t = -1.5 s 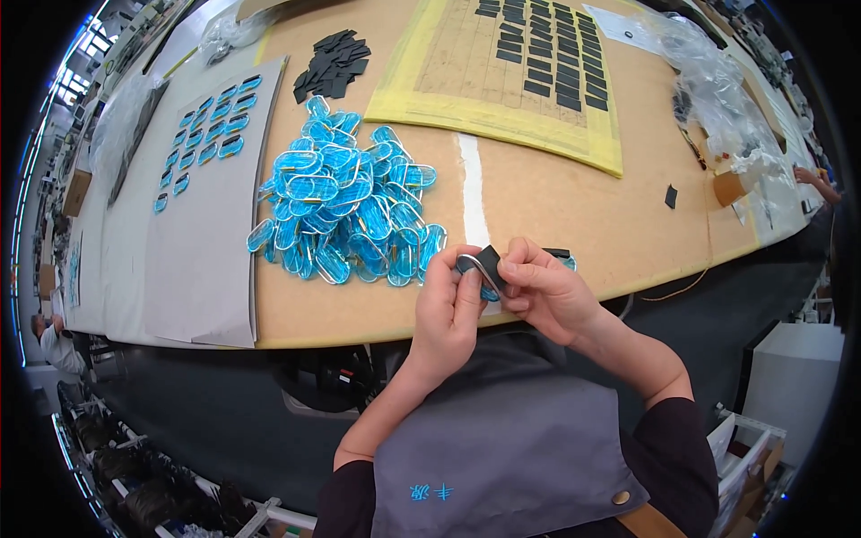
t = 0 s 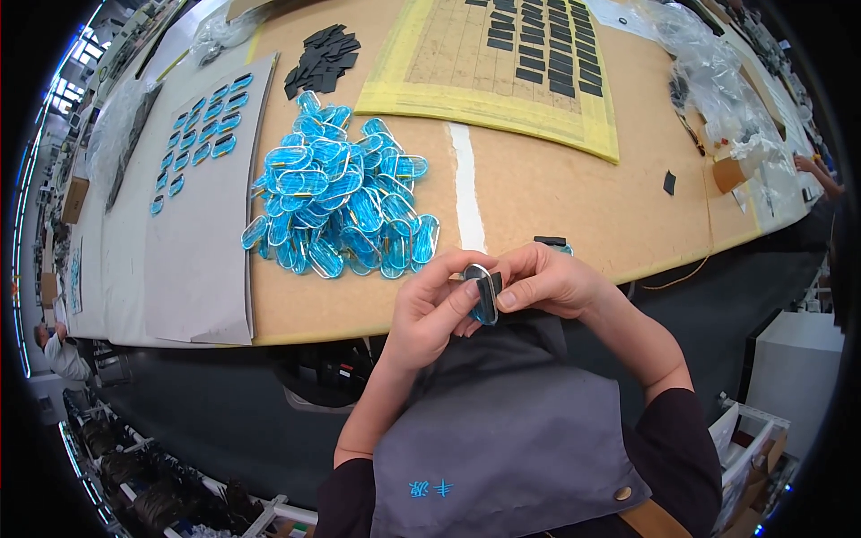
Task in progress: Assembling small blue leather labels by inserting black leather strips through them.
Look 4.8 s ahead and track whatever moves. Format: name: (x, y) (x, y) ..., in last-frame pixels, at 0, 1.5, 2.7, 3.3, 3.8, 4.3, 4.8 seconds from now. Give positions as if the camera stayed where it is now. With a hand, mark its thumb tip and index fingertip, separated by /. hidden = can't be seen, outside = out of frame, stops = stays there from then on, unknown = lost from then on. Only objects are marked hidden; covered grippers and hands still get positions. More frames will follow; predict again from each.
blue oval metal-rimmed label: (479, 295) (474, 297) (474, 275) (478, 276) (483, 276) (485, 279) (487, 282)
black leather strip: (488, 292) (476, 289) (476, 264) (479, 262) (482, 259) (483, 263) (486, 267)
left hand: (476, 289)/(490, 264) (466, 302)/(456, 288) (463, 282)/(452, 271) (458, 274)/(448, 266) (467, 273)/(453, 263) (470, 276)/(455, 269) (473, 281)/(458, 274)
right hand: (502, 299)/(494, 299) (508, 294)/(509, 279) (495, 273)/(487, 250) (498, 273)/(490, 258) (503, 268)/(495, 255) (506, 271)/(495, 257) (507, 274)/(497, 260)

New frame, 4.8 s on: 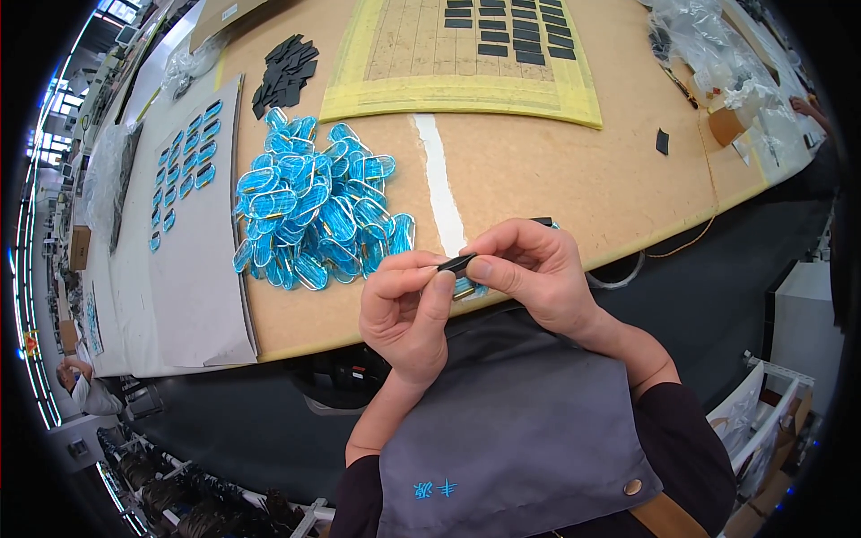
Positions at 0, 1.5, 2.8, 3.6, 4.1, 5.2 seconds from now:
blue oval metal-rimmed label: (460, 280) (469, 285) (488, 269) stops
black leather strip: (457, 264) (472, 267) (482, 250) (489, 253) stops
left hand: (446, 280)/(427, 275) (460, 281)/(441, 277) (467, 269)/(457, 250) (468, 270)/(459, 262) (469, 273)/(457, 264) (468, 269)/(466, 251)
right hand: (481, 269)/(469, 254) (483, 278)/(477, 260) (507, 254)/(508, 242) (492, 268)/(486, 249) (492, 271)/(486, 254) (498, 262)/(494, 251)

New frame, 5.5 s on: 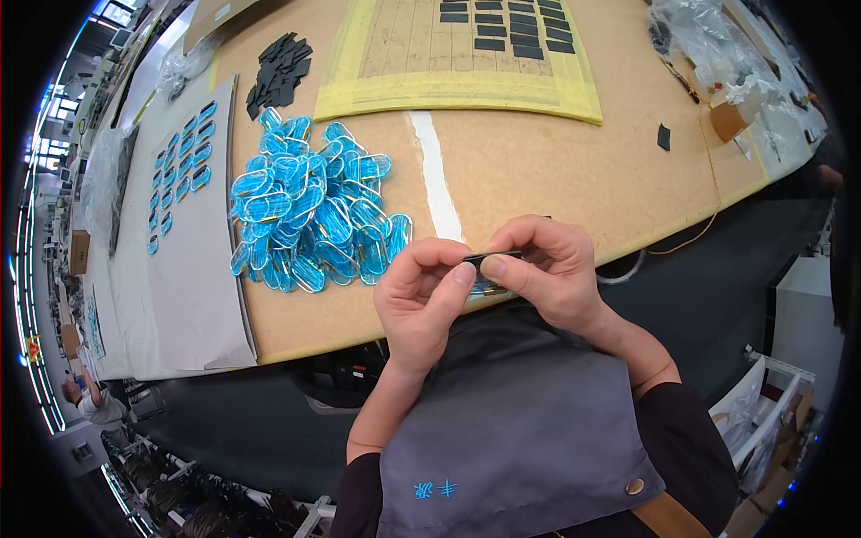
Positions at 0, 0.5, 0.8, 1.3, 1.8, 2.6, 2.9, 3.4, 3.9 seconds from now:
blue oval metal-rimmed label: (487, 277) (485, 276) (484, 275) (483, 278) (486, 279) (484, 279) (481, 283) (468, 273) (470, 301)
black leather strip: (488, 257) (485, 253) (485, 253) (484, 254) (487, 256) (481, 258) (481, 264) (475, 254) (483, 284)
left hand: (464, 272)/(459, 253) (461, 266)/(456, 248) (462, 265)/(457, 249) (463, 267)/(455, 254) (465, 265)/(456, 256) (464, 264)/(455, 250) (462, 265)/(458, 257) (453, 257)/(456, 258) (465, 272)/(468, 284)
right hand: (493, 265)/(490, 257) (489, 259)/(486, 254) (490, 260)/(485, 251) (490, 262)/(485, 254) (486, 267)/(486, 257) (494, 265)/(495, 255) (492, 270)/(490, 262) (497, 257)/(495, 257) (488, 282)/(501, 287)

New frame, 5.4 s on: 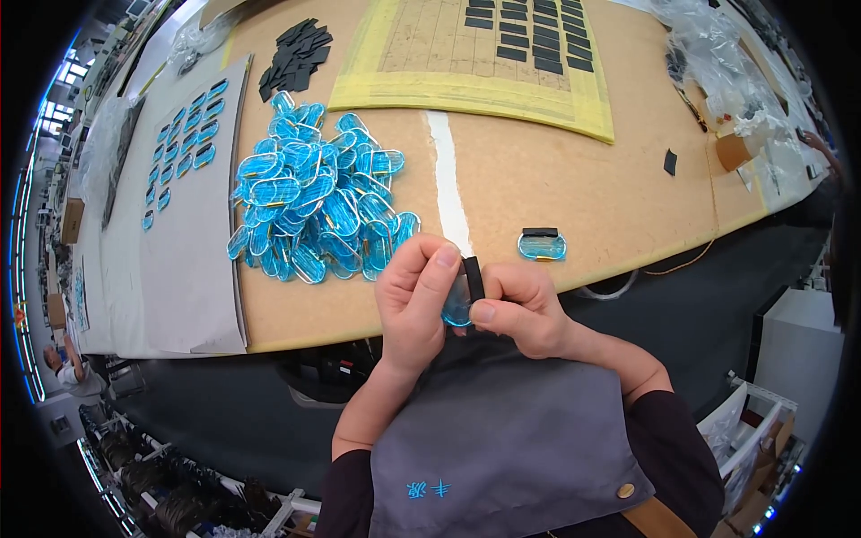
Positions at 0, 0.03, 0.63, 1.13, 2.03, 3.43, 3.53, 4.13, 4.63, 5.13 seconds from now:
blue oval metal-rimmed label: (459, 295) (459, 295) (464, 299) (461, 330) (167, 200) (179, 198) stops
black leather strip: (474, 280) (474, 280) (483, 294) (480, 321) (166, 193) (179, 190) stops
blue oval metal-rimmed label: hidden hidden hidden hidden hidden (280, 207) (306, 199) (425, 253) (444, 260) (441, 265)
left hand: (440, 249)/(453, 268) (442, 250)/(454, 269) (461, 258)/(470, 273) (464, 296)/(472, 304) (176, 192)/(165, 196) (276, 211)/(264, 197) (288, 223)/(274, 211) (438, 266)/(426, 241) (450, 281)/(444, 276) (438, 278)/(431, 275)
right hand: (472, 308)/(495, 322) (476, 308)/(498, 322) (479, 281)/(501, 300) (488, 300)/(507, 308) (448, 284)/(470, 290) (444, 282)/(462, 290) (445, 278)/(461, 285) (465, 269)/(463, 264) (471, 281)/(479, 279) (478, 259)/(482, 270)

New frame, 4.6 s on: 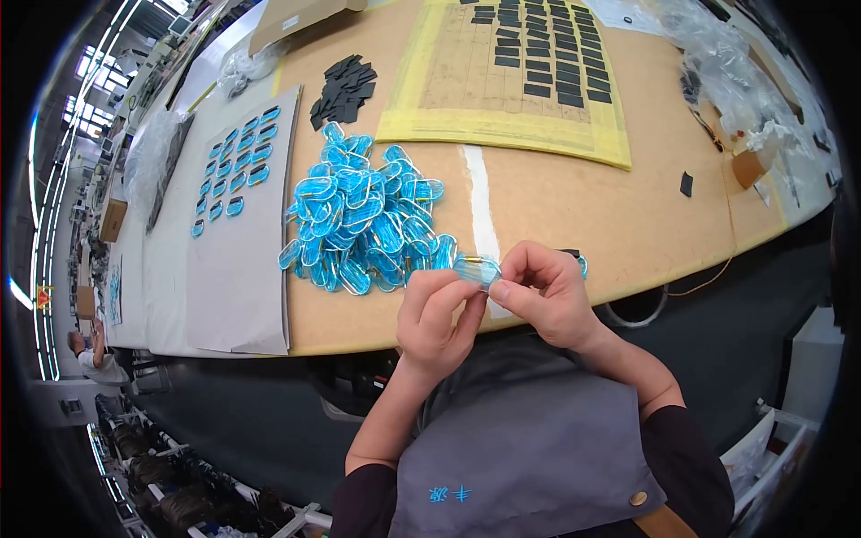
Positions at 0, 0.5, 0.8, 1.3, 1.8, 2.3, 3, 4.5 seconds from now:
black leather strip: (570, 100) (570, 100) (570, 100) (570, 100) (570, 100) (570, 100) (570, 100) (530, 225)
left hand: (480, 293)/(474, 285) (469, 289)/(463, 284) (462, 274)/(455, 268) (468, 273)/(476, 271) (475, 278)/(486, 263) (451, 274)/(476, 268) (460, 265)/(472, 268) (490, 277)/(481, 238)
right hand: (498, 290)/(504, 289) (504, 272)/(508, 282) (497, 261)/(496, 248) (514, 240)/(497, 241) (503, 267)/(496, 269) (506, 267)/(496, 262) (517, 216)/(515, 214) (531, 238)/(524, 213)

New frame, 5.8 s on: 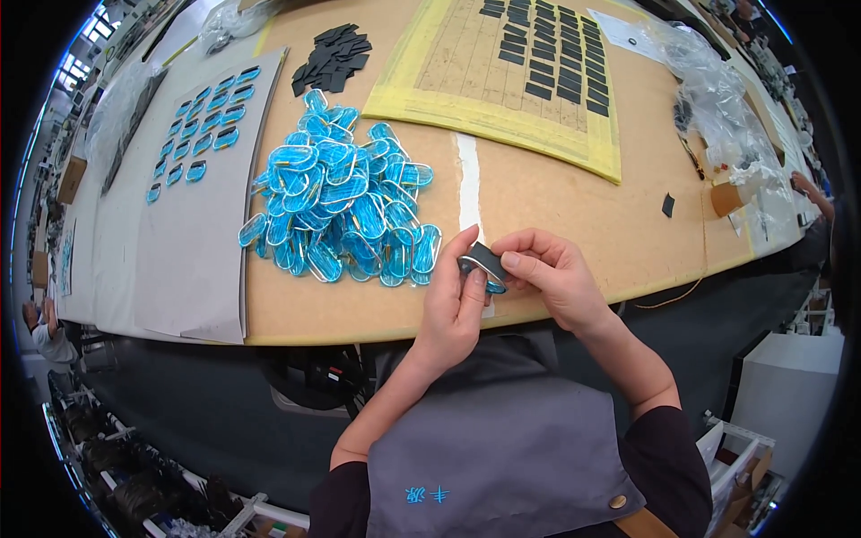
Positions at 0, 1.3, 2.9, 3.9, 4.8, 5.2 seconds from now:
blue oval metal-rimmed label: (483, 273) (485, 285) (496, 288) (495, 280) (499, 285) (503, 287)
black leather strip: (484, 260) (492, 277) (508, 276) (509, 259) (515, 264) (521, 267)
left hand: (480, 274)/(473, 232) (485, 281)/(480, 237) (486, 295)/(473, 287) (485, 274)/(478, 268) unknown
right hand: (509, 258)/(498, 249) (510, 280)/(495, 272) (508, 299)/(517, 278) (509, 274)/(499, 259) (514, 277)/(506, 265) (517, 279)/(512, 267)

